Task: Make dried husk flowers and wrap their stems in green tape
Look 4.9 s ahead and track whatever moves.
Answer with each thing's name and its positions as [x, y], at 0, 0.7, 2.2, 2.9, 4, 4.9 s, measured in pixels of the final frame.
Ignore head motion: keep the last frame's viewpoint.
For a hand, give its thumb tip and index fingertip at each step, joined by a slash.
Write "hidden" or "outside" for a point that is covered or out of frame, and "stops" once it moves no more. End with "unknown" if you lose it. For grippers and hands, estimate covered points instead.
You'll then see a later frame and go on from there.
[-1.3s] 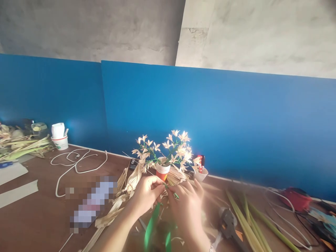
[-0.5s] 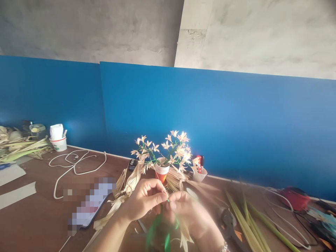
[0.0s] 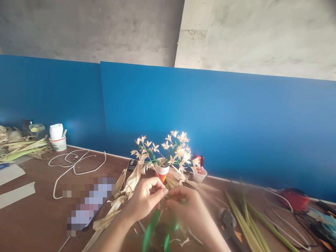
right hand: [167, 200]/[166, 199] [172, 189]/[168, 198] [171, 194]/[168, 195] [175, 188]/[171, 198] [173, 197]/[172, 203] [168, 196]/[167, 202]

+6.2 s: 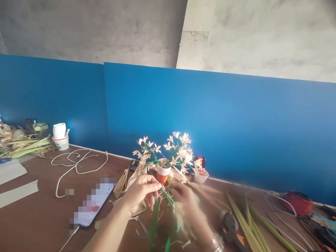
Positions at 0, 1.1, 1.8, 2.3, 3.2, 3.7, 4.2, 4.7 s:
wire stem with dried husk flowers: [166, 194] [175, 188] [176, 192] [176, 195] [172, 192] [174, 191] [172, 204] [169, 198]
green tape: [154, 225] [168, 215] [171, 217] [170, 220] [156, 227] [151, 223] [154, 227] [150, 225]
left hand: [162, 185]/[158, 189] [169, 184]/[164, 192] [173, 187]/[168, 194] [172, 189]/[168, 196] [173, 186]/[170, 194] [173, 191]/[175, 190] [172, 203]/[175, 204] [170, 192]/[166, 197]
right hand: [170, 189]/[169, 192] [180, 190]/[183, 189] [177, 195]/[176, 191] [178, 201]/[176, 195] [175, 192]/[170, 194] [174, 193]/[171, 195] [172, 206]/[172, 215] [168, 197]/[164, 200]

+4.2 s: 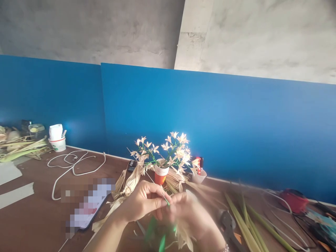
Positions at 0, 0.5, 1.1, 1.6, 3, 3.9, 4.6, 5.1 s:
wire stem with dried husk flowers: [169, 204] [166, 198] [168, 193] [169, 193] [169, 191] [168, 200] [169, 191] [168, 202]
green tape: [151, 228] [148, 225] [151, 222] [152, 224] [165, 226] [152, 229] [153, 225] [154, 227]
left hand: [169, 203]/[172, 204] [167, 192]/[164, 197] [170, 187]/[165, 192] [170, 192]/[166, 194] [169, 189]/[168, 188] [167, 195]/[164, 199] [170, 190]/[166, 192] [169, 203]/[168, 201]
right hand: [169, 206]/[169, 215] [165, 197]/[162, 200] [172, 196]/[167, 195] [169, 196]/[165, 200] [171, 190]/[167, 192] [165, 195]/[165, 209] [173, 191]/[167, 197] [167, 207]/[168, 209]

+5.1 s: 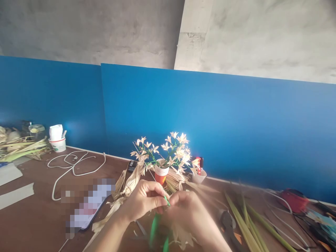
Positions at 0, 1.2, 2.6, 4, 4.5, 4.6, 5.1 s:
wire stem with dried husk flowers: [168, 202] [167, 190] [165, 199] [167, 192] stops
green tape: [154, 227] [154, 225] [149, 222] [155, 225] [154, 224] [154, 224] [152, 218]
left hand: [168, 203]/[168, 201] [169, 188]/[164, 192] [166, 191]/[161, 197] [169, 188]/[164, 192] [168, 189]/[162, 192] [168, 188]/[163, 191] [169, 187]/[166, 192]
right hand: [167, 207]/[168, 209] [174, 191]/[167, 193] [164, 202]/[161, 206] [171, 197]/[167, 198] [170, 190]/[166, 196] stops

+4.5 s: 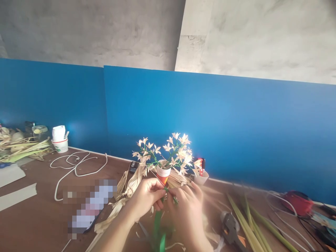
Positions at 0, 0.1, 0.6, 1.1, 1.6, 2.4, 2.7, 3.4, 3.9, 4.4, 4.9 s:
wire stem with dried husk flowers: [169, 191] [169, 191] [169, 190] [169, 202] [171, 192] [171, 192] [171, 191] [167, 200] [169, 195] [170, 192] [170, 190]
green tape: [157, 225] [157, 225] [155, 219] [154, 224] [154, 222] [153, 220] [154, 220] [154, 223] [155, 223] [156, 223] [154, 219]
left hand: [170, 190]/[165, 193] [171, 188]/[165, 191] [171, 188]/[168, 193] [169, 195]/[164, 200] [172, 191]/[170, 195] [171, 187]/[167, 194] [170, 186]/[168, 189] [169, 192]/[163, 197] [170, 186]/[166, 193] [173, 190]/[168, 194] [173, 188]/[168, 190]
right hand: [173, 191]/[169, 197] [173, 190]/[170, 196] [171, 190]/[168, 197] [167, 198]/[165, 211] [175, 193]/[172, 200] [176, 190]/[172, 199] [177, 191]/[171, 198] [165, 201]/[166, 210] [172, 195]/[169, 196] [175, 190]/[172, 199] [174, 191]/[171, 197]

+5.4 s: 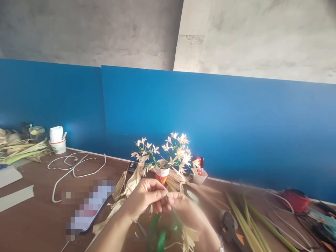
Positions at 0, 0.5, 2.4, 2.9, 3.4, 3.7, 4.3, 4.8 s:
wire stem with dried husk flowers: [170, 201] [167, 191] [159, 189] [161, 184] [165, 186] [166, 187] [163, 184] [168, 190]
green tape: [154, 226] [152, 220] [144, 212] [142, 213] [151, 213] [150, 213] [144, 222] [146, 215]
left hand: [169, 191]/[167, 196] [167, 187]/[164, 194] [152, 175]/[150, 182] [154, 173]/[153, 180] [160, 177]/[158, 184] [162, 178]/[160, 184] [157, 174]/[156, 180] [160, 177]/[159, 183]
right hand: [168, 198]/[168, 209] [172, 196]/[167, 191] [174, 206]/[172, 206] [182, 188]/[180, 189] [173, 200]/[169, 198] [170, 200]/[168, 199] [167, 204]/[164, 198] [192, 197]/[188, 194]

